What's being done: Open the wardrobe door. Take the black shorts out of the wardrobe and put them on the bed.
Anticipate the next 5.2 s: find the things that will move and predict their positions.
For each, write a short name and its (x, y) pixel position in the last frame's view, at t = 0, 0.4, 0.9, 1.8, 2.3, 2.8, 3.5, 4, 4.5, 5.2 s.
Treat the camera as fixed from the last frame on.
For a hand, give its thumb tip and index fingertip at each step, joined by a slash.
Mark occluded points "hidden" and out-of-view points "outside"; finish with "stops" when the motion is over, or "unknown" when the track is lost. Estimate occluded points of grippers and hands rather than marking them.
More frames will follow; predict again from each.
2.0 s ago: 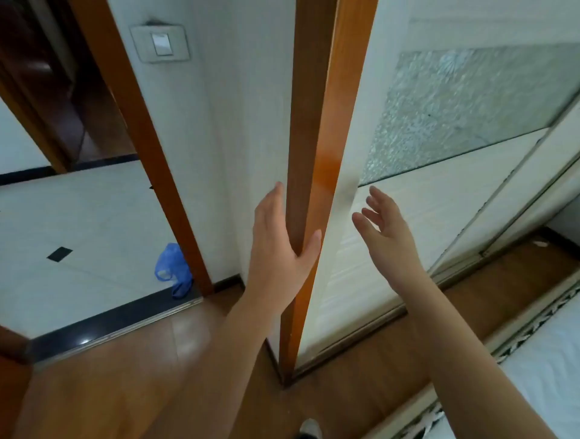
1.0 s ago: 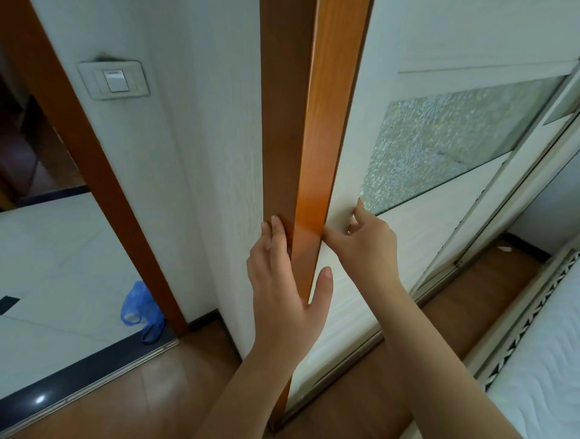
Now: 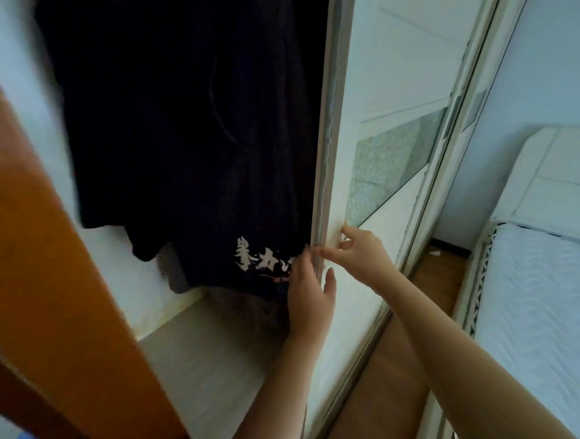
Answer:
white sliding wardrobe door: (381, 199) (399, 179) (415, 159) (427, 154) (429, 152) (407, 236) stops
black shorts on blue hanger: hidden (319, 132) (319, 132) (319, 132) (319, 132) (319, 132) (315, 109) (324, 110) (332, 98) (415, 148)
left hand: (333, 264)/(312, 243) (369, 224)/(352, 219) (394, 199)/(375, 195) (413, 179)/(400, 179) (413, 177)/(400, 178) (383, 107)/(374, 99) (318, 26)/(310, 6) (312, 27)/(308, 8) (326, 32)/(321, 11) (405, 79)/(399, 54)
right hand: (312, 245)/(329, 227) (352, 212)/(369, 184) (372, 159)/(405, 134) (394, 144)/(423, 126) (396, 142)/(423, 127) (390, 113)/(396, 99) (315, 4)/(325, 1) (328, 9)/(336, 18) outside (477, 78)/(479, 84)

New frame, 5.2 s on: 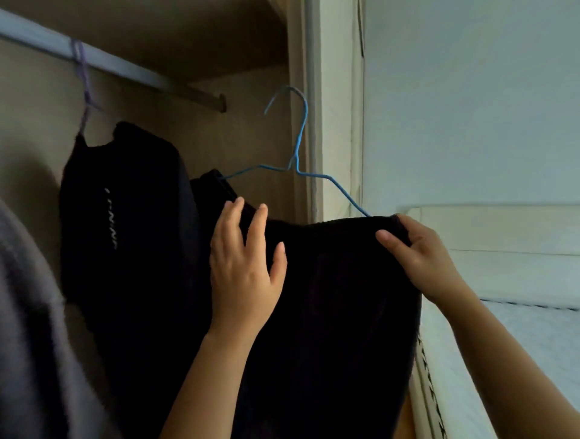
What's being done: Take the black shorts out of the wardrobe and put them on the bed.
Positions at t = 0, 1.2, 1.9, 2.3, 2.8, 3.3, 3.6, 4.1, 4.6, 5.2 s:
black shorts on blue hanger: (322, 326) outside hidden hidden hidden hidden hidden hidden hidden hidden
left hand: (278, 240)/(259, 207) outside unknown

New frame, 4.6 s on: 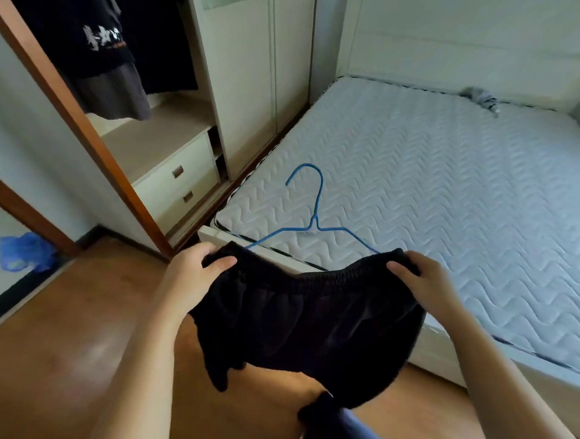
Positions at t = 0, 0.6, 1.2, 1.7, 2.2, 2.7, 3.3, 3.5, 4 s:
black shorts on blue hanger: (304, 326) (309, 245) (298, 201) (253, 181) (265, 185) (284, 195) (287, 213) (284, 215) (275, 210)
left hand: (233, 250)/(221, 242) (267, 166)/(262, 164) (260, 129)/(254, 129) (225, 119)/(223, 122) (250, 123)/(247, 127) (277, 139)/(273, 142) (275, 166)/(271, 169) (274, 167)/(270, 167) (255, 165)/(255, 167)
right hand: (386, 262)/(389, 267) (384, 193)/(390, 208) (350, 153)/(353, 158) (296, 135)/(298, 140) (314, 142)/(314, 145) (327, 163)/(327, 164) (324, 183)/(328, 187) (322, 183)/(328, 187) (312, 203)/(319, 208)

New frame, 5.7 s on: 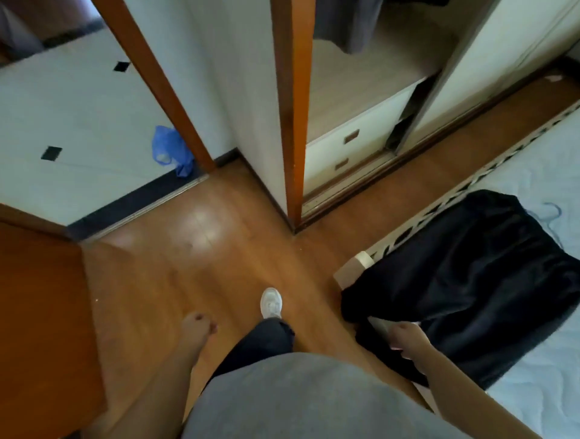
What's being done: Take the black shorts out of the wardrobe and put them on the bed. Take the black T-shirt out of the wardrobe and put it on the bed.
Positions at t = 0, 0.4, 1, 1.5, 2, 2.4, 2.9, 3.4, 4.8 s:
black Li-Ning T-shirt on purple hanger: outside outside outside outside outside outside outside outside (504, 86)
right hand: (390, 325)/(385, 326) (362, 187)/(359, 188) outside outside outside outside outside outside outside

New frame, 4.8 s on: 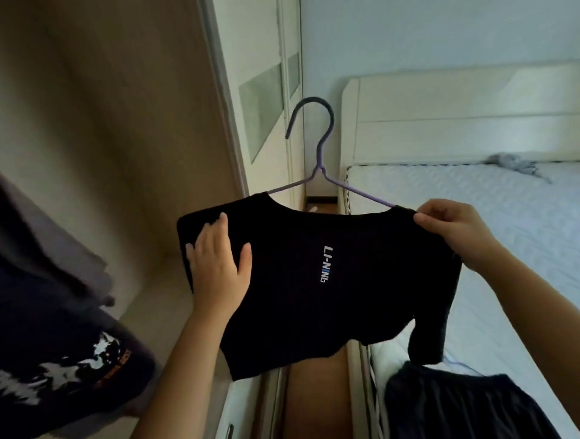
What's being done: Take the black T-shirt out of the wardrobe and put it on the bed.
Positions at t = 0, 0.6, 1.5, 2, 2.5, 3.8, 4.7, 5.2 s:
black Li-Ning T-shirt on purple hanger: (313, 285) (387, 347) outside hidden hidden outside outside outside
left hand: (249, 242)/(224, 215) (290, 267)/(286, 270) outside unknown
right hand: (409, 215)/(413, 225) (531, 281)/(534, 291) unknown

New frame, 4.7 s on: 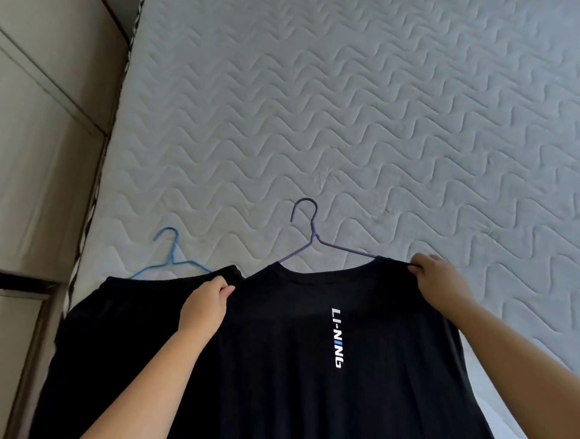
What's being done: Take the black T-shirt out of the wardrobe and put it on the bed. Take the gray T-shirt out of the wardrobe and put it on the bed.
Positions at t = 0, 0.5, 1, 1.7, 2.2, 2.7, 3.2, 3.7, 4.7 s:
black Li-Ning T-shirt on purple hanger: (331, 362) (328, 314) (326, 320) (342, 395) (342, 395) (342, 395) (342, 395) (342, 395) hidden
left hand: (230, 282)/(224, 294) (248, 251)/(243, 254) (248, 250)/(242, 249) outside outside unknown
right hand: (412, 263)/(410, 268) (395, 235)/(395, 237) (400, 250)/(408, 234) outside outside unknown

